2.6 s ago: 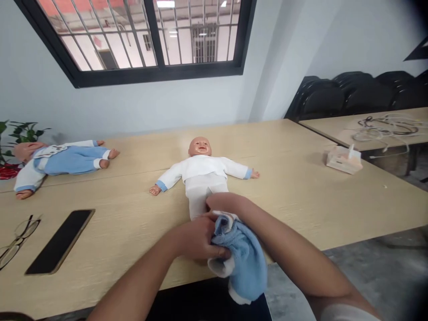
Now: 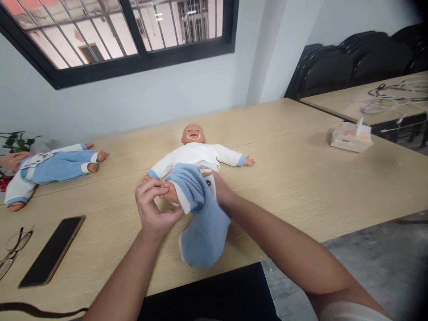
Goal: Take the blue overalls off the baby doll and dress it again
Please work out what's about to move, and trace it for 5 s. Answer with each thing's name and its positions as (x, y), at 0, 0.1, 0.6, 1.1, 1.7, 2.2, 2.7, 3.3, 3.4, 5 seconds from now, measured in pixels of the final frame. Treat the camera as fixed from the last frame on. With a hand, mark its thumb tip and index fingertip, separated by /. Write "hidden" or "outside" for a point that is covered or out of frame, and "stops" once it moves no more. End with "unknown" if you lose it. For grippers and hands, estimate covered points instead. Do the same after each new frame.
blue overalls with printed bib: (201, 212) (201, 210) (210, 185) (210, 185) (212, 192) (204, 196) (203, 196) (199, 196) (202, 194) (221, 212)
baby doll in white top: (195, 166) (196, 164) (194, 169) (198, 173) (201, 174) (201, 178) (201, 178) (201, 178) (201, 178) (200, 172)
left hand: (182, 197)/(166, 191) (181, 197)/(162, 185) (199, 217)/(182, 214) (214, 247)/(212, 236) (202, 253)/(209, 252) (190, 198)/(166, 158) (191, 178)/(194, 179) (196, 175)/(198, 170) (198, 178)/(201, 170) (218, 221)/(221, 221)
right hand: (186, 176)/(185, 174) (192, 168)/(186, 172) (214, 156)/(217, 156) (219, 164)/(210, 149) (226, 176)/(223, 172) (210, 187)/(195, 176) (210, 174)/(202, 162) (203, 184)/(197, 179) (204, 179)/(199, 178) (232, 160)/(224, 157)

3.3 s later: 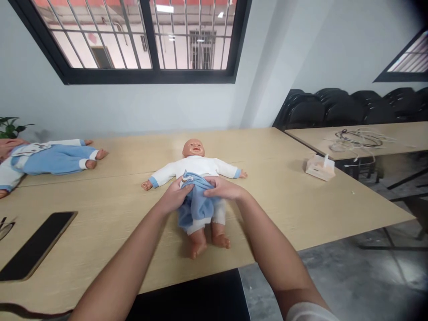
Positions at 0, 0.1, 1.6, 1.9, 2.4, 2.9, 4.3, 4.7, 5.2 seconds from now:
blue overalls with printed bib: (197, 200) (199, 198) (213, 217) (214, 216) (212, 198) (215, 196) (222, 188) (218, 187) (215, 192)
baby doll in white top: (198, 185) (198, 185) (198, 180) (197, 179) (198, 179) (197, 179) (200, 177) (201, 177) (206, 182)
left hand: (196, 181)/(197, 177) (199, 184)/(199, 178) (210, 225)/(213, 225) (210, 221)/(217, 213) (203, 196)/(199, 197) (208, 195)/(208, 193) (207, 197)/(206, 186) (219, 207)/(221, 197) (228, 233)/(238, 223)
right hand: (202, 190)/(197, 185) (203, 186)/(198, 185) (228, 172)/(221, 170) (214, 180)/(213, 162) (211, 184)/(215, 167) (215, 181)/(219, 170) (227, 169)/(216, 170) (213, 180)/(211, 176) (235, 169)/(231, 169)

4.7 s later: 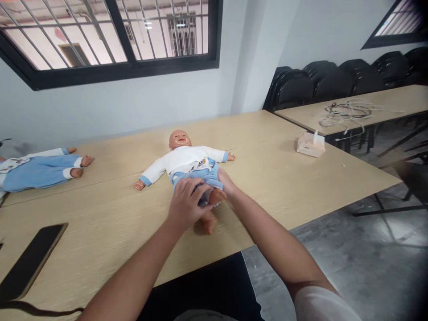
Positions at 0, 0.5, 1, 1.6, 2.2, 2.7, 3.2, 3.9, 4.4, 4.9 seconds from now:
blue overalls with printed bib: (203, 179) (207, 184) (207, 190) (208, 196) (205, 200) (205, 191) (207, 197) (184, 211) (173, 213) (171, 216)
baby doll in white top: (190, 171) (196, 176) (198, 177) (198, 180) (196, 179) (192, 185) (197, 196) (185, 197) (178, 198) (177, 200)
left hand: (210, 199)/(210, 189) (221, 223)/(230, 211) (231, 223)/(238, 211) (196, 186)/(195, 189) (188, 187)/(188, 187) (184, 196)/(185, 197) (176, 189)/(177, 189) unknown
right hand: (201, 173)/(200, 169) (225, 158)/(222, 159) unknown

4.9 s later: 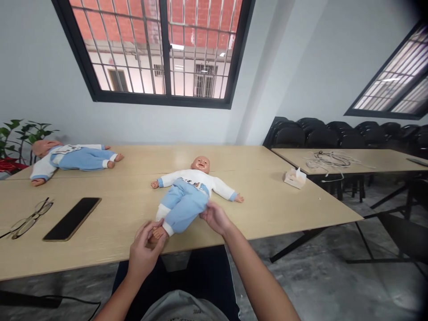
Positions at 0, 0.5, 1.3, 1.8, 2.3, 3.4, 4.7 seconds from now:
blue overalls with printed bib: (187, 201) (189, 199) (194, 202) (197, 199) (198, 199) (198, 202) (206, 201)
baby doll in white top: (191, 193) (193, 193) (196, 196) (198, 196) (199, 196) (199, 197) (204, 201)
left hand: (163, 234)/(160, 223) (155, 244)/(152, 235) (203, 270)/(203, 261) (187, 186)/(183, 177) (205, 266)/(209, 239) (178, 251)/(180, 242) (198, 196)/(199, 192)
right hand: (205, 202)/(201, 202) (212, 197)/(213, 198) (211, 190)/(211, 190) (216, 185)/(217, 185) (212, 207)/(211, 203) (220, 197)/(218, 193) (210, 181)/(207, 172)

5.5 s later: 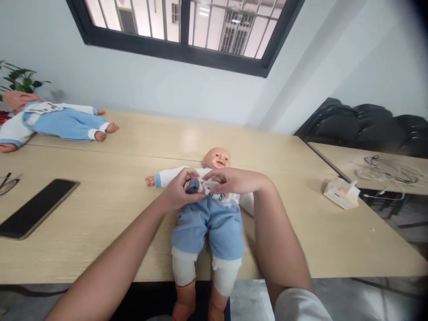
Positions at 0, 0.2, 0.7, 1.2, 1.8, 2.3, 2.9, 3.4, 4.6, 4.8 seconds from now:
blue overalls with printed bib: (210, 218) (207, 215) (209, 215) (205, 213) (202, 213) (204, 215) (209, 221) (205, 224) (208, 216) (208, 214)
left hand: (202, 192)/(196, 178) (190, 181)/(187, 170) (188, 178)/(184, 175) (191, 177)/(185, 174) (182, 173)/(177, 182) (187, 172)/(182, 182) (183, 176)/(182, 176) (184, 172)/(189, 173) (184, 187)/(190, 179) (171, 174)/(180, 170)
right hand: (212, 190)/(202, 182) (216, 184)/(209, 178) (218, 176)/(219, 177) (214, 177)/(217, 179) (198, 178)/(199, 180) unknown

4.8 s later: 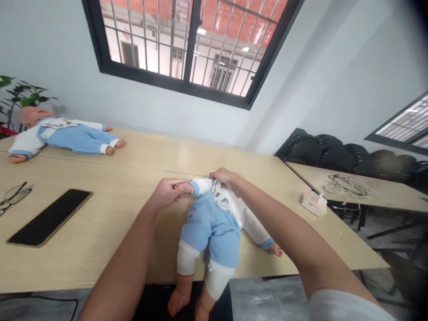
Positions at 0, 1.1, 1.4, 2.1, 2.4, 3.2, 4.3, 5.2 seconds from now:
blue overalls with printed bib: (213, 221) (210, 226) (213, 227) (221, 237) (223, 236) (220, 242) (223, 248) (224, 251)
baby doll in white top: (215, 215) (212, 220) (215, 224) (225, 233) (225, 233) (225, 233) (225, 233) (229, 243)
left hand: (186, 185)/(190, 181) (177, 179)/(180, 181) unknown
right hand: (209, 176)/(212, 180) (241, 225)/(237, 229) (243, 220)/(244, 224) (246, 224)/(244, 227) (248, 222)/(249, 223) (247, 221)/(246, 231) (244, 233)/(248, 240) (255, 225)/(251, 226)

